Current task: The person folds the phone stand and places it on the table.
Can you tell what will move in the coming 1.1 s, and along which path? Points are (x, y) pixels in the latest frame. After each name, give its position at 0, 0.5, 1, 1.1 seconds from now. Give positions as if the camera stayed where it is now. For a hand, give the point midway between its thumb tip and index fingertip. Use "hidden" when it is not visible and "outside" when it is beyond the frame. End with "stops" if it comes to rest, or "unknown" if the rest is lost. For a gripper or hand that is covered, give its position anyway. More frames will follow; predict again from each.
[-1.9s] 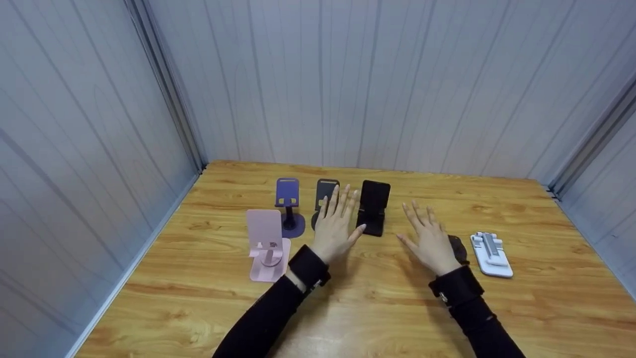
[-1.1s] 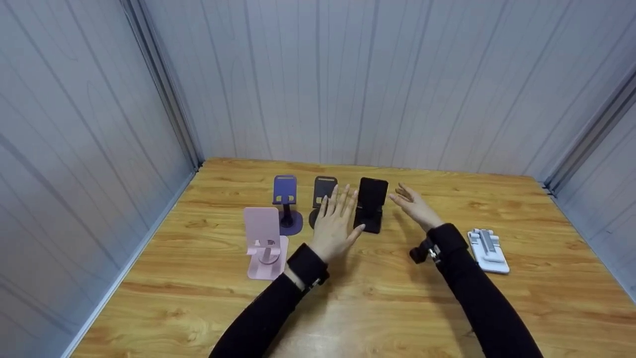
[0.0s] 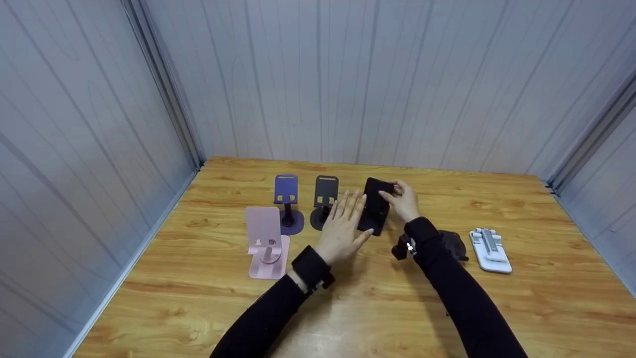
left hand: (365, 211) (362, 202) (352, 201) (351, 202)

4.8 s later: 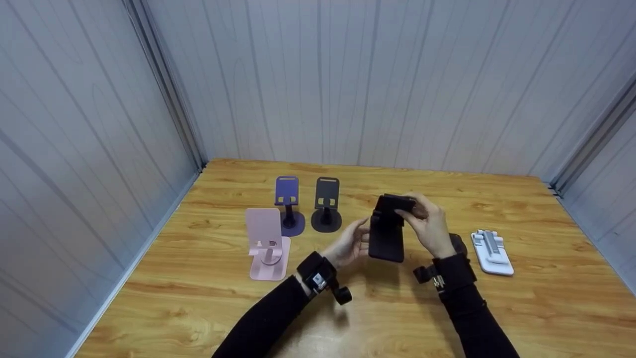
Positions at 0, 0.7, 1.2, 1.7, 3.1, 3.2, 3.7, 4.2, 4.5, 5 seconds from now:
left hand: (373, 223) (369, 215) (371, 218) (372, 219) (363, 215) (364, 215) (365, 218) stops
right hand: (395, 203) (382, 214) (380, 215) (382, 215) (391, 217) stops

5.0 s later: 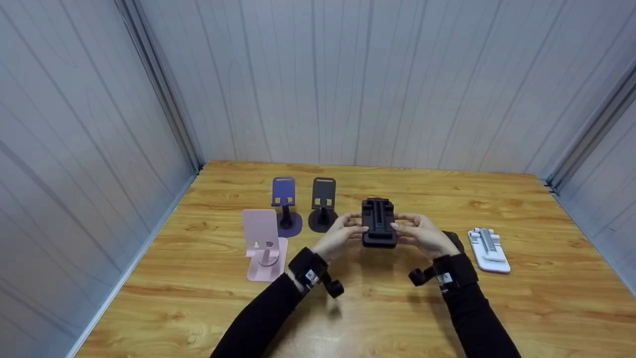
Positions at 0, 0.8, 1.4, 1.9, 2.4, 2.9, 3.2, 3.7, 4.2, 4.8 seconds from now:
black folding phone stand with rectangular base: (379, 223) (379, 224) (397, 217) (408, 223) (404, 236) (405, 241) (406, 243) (403, 246) (403, 247) (397, 248)
left hand: (363, 221) (364, 223) (363, 210) (365, 204) (364, 208) stops
right hand: (388, 220) (387, 221) (406, 214) (418, 218) (415, 229) (416, 235) (416, 236) (414, 242) (414, 238) (412, 233)

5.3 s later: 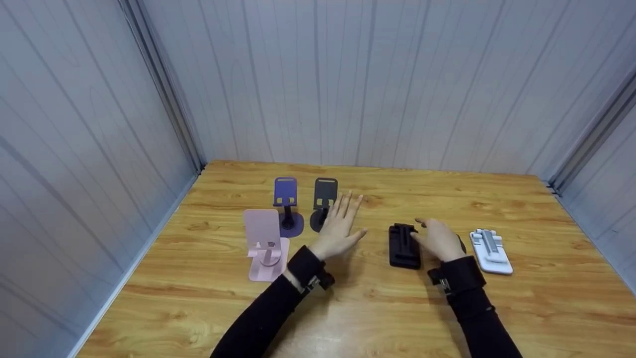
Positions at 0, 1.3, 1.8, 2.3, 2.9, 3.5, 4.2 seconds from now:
pink folding phone stand: (265, 245) (265, 245) (265, 245) (265, 245) (265, 245) (266, 244) (306, 232)
left hand: (362, 211) (333, 217) (297, 206) (263, 201) (256, 217) (256, 220) (291, 205)
right hand: (409, 226) (382, 217) unknown

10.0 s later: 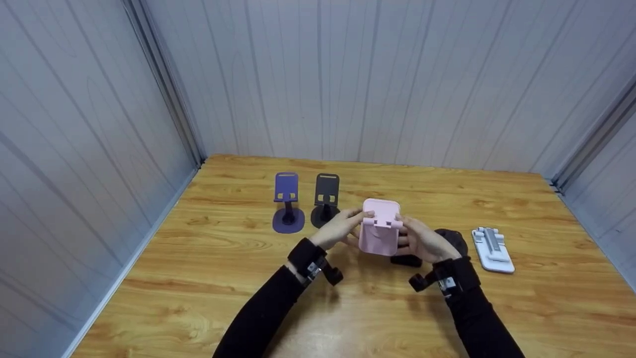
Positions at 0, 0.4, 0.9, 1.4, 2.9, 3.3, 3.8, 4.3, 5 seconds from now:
pink folding phone stand: (381, 227) (380, 227) (380, 228) (380, 227) (378, 228) (376, 225) (373, 223) (371, 233) (370, 238)
left hand: (368, 210) (370, 214) (369, 217) (368, 218) (367, 220) (365, 218) (362, 215) (361, 223) (360, 229)
right hand: (385, 215) (385, 219) (386, 220) (385, 221) (383, 224) (382, 224) (390, 214) (402, 207) (401, 206)

